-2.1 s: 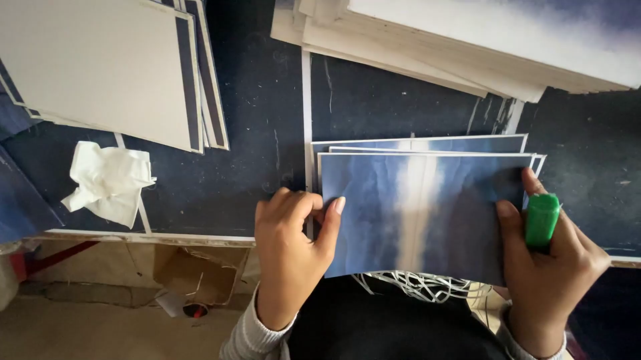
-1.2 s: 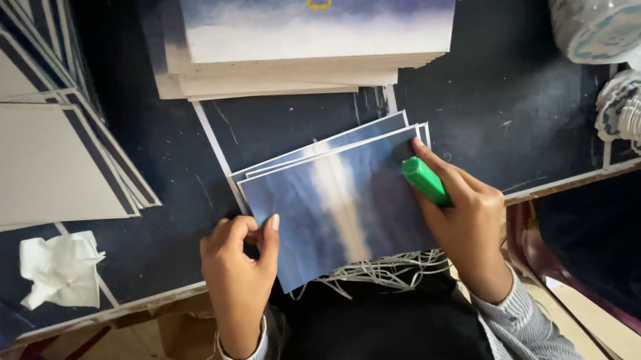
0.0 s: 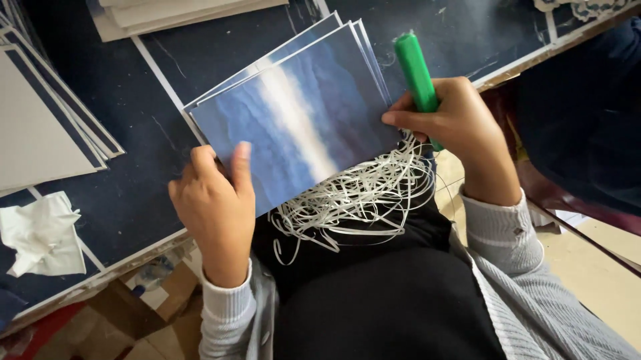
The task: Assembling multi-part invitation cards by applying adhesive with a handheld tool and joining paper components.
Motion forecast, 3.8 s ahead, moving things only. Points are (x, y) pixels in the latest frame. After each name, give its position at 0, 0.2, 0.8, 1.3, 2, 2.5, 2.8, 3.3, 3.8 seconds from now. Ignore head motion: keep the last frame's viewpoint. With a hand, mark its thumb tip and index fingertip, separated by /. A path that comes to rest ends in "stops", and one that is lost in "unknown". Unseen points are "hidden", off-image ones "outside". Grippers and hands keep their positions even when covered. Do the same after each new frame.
green handheld tool: (419, 82) (413, 80) (397, 83) (328, 42) (210, 176) (344, 147) (344, 103) (235, 142) (263, 181)
blue gatefold invitation card: (295, 120) (293, 119) (294, 119) (293, 124) (290, 125) (293, 125) (278, 129) (292, 119) (285, 118)
left hand: (244, 147)/(219, 164) (266, 154)/(217, 165) (272, 153)/(216, 171) (274, 161)/(215, 178) (238, 208)/(204, 206) (291, 200)/(208, 165) (247, 201)/(234, 210) (259, 197)/(226, 181) (259, 192)/(222, 181)
right hand: (384, 119)/(397, 122) (381, 119)/(397, 123) (402, 102)/(402, 54) (343, 41)/(315, 24) (253, 157)/(200, 168) (331, 179)/(346, 114) (353, 131)/(357, 80) (278, 156)/(223, 130) (299, 191)/(279, 173)

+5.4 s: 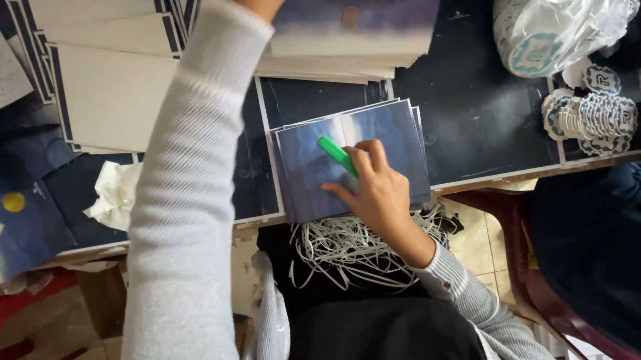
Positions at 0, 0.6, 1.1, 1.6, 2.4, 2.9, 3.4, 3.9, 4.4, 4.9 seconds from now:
green handheld tool: (340, 157) (488, 161) (466, 167) (315, 236) (407, 220) (416, 256) (441, 226) (453, 209) (462, 194) (427, 172)
blue gatefold invitation card: (115, 98) (115, 98) (113, 110) (239, 135) (310, 248) (4, 235) (293, 196) (457, 158) (351, 163) (349, 138)
cover board with brown backing: hidden (372, 175) (342, 163) stops
right hand: (322, 186)/(344, 150) (475, 155)/(470, 153) (448, 161)/(448, 160) (290, 213)/(294, 195) (359, 241)/(372, 225) (403, 272)/(417, 268) (396, 230)/(418, 216) (511, 183)/(545, 160) (425, 184)/(450, 154) (404, 165)/(417, 135)

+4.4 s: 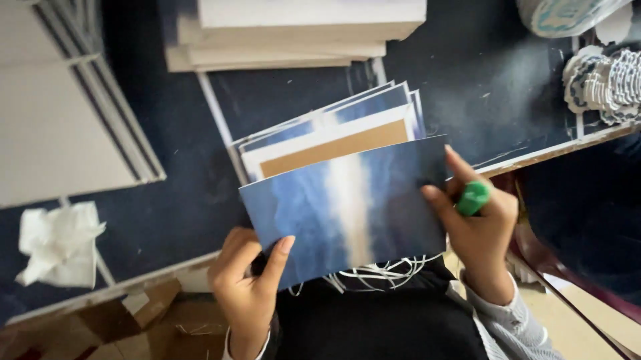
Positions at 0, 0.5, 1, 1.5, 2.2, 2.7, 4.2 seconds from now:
green handheld tool: (473, 198) (432, 177) (432, 171) (433, 171) (447, 165) (436, 165) (466, 182)
blue gatefold invitation card: (349, 212) (337, 177) (335, 170) (337, 169) (340, 182) (337, 177) (335, 179)
left hand: (286, 238)/(262, 267) (266, 220)/(265, 238) (265, 213)/(264, 230) (268, 207)/(265, 225) (268, 200)/(262, 224) (272, 201)/(266, 221) (266, 193)/(261, 217)
right hand: (428, 185)/(456, 150) (402, 166)/(417, 131) (401, 163)/(416, 128) (405, 161)/(416, 128) (410, 154)/(425, 129) (408, 153)/(419, 124) (419, 191)/(430, 193)

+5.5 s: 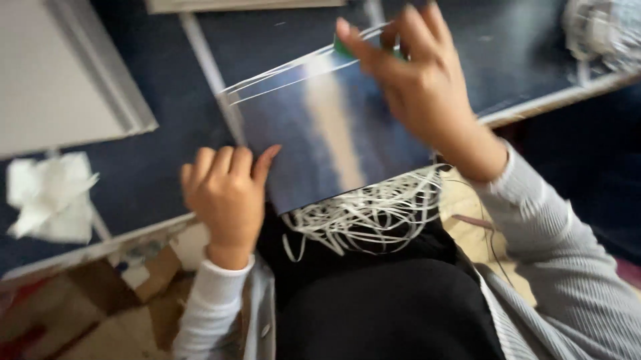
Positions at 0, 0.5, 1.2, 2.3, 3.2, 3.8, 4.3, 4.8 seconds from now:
green handheld tool: (356, 48) (227, 116) (373, 125) (415, 70) (427, 116) (333, 113) (318, 130) (405, 105)
blue gatefold invitation card: (330, 135) (335, 126) (328, 119) (341, 119) (356, 113) (338, 116) stops
left hand: (273, 147)/(245, 172) (205, 190)/(214, 210) (271, 189)/(246, 173) (278, 184)/(266, 191) (310, 183)/(272, 151) (281, 102)/(276, 71) unknown
right hand: (369, 55)/(339, 43) (253, 117)/(222, 117) (338, 161)/(385, 97) (393, 133)/(389, 107) (451, 123)/(430, 104) (314, 153)/(333, 116) (302, 161)/(314, 116) (388, 124)/(378, 109)

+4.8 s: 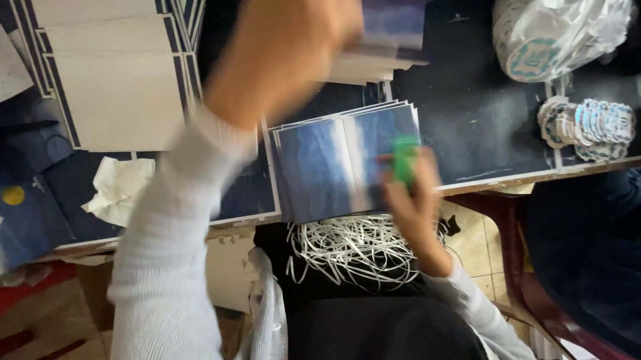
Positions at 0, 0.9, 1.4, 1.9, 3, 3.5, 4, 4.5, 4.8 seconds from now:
green handheld tool: (405, 162) (455, 182) (341, 213) (396, 135) (338, 215) (346, 229) (494, 208) (418, 282) (452, 280)
blue gatefold invitation card: (122, 102) (131, 99) (188, 93) (270, 126) (298, 117) (343, 171) (182, 189) outside (153, 200)
cover board with brown backing: (376, 25) (342, 163) stops
white tape backing strip: hidden hidden hidden hidden hidden hidden (364, 152) (330, 260) (346, 289)
left hand: (318, 17)/(332, 48) (112, 125)/(39, 128) (162, 157)/(140, 131) (242, 189)/(212, 183) (304, 180)/(315, 190) (344, 234)/(340, 228) (169, 207)/(148, 205) outside (177, 271)/(127, 234)
right hand: (391, 176)/(383, 162) (442, 168)/(436, 170) (315, 193)/(311, 184) (347, 137)/(393, 82) (319, 183)/(334, 173) (313, 237)/(325, 238) (454, 211)/(462, 204) (423, 295)/(418, 279) (427, 309)/(419, 278)

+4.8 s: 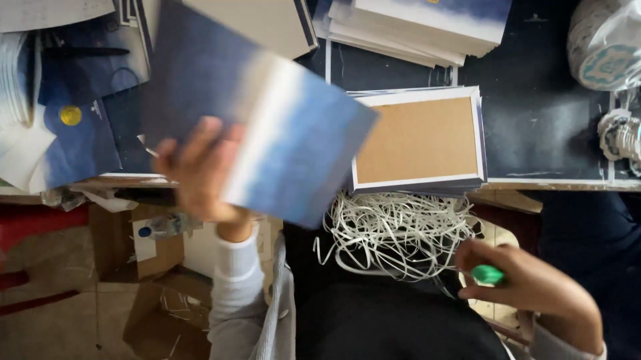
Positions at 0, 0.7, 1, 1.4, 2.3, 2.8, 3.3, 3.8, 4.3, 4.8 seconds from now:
green handheld tool: (488, 274) (505, 190) (551, 208) (633, 209) (479, 161) (480, 157) (484, 159) (491, 159) (479, 150) (519, 151)
blue gatefold invitation card: (258, 120) (415, 177) (604, 280) (528, 217) (402, 147) (403, 143) (406, 141) (409, 148) (405, 143) (405, 142)
left hand: (257, 199)/(222, 151) (359, 165)/(355, 129) (385, 155)/(395, 124) (393, 175)/(402, 142) (341, 150)/(332, 158) (344, 142)/(335, 154) (349, 134)/(341, 145) stops
right hand: (457, 300)/(453, 269) (466, 196)/(474, 173) (591, 198)/(597, 177) (633, 194)/(640, 175) (458, 146)/(480, 117) (459, 144)/(478, 116) (462, 146)/(477, 121) (460, 144)/(482, 124) (462, 136)/(473, 114) (480, 144)/(489, 120)

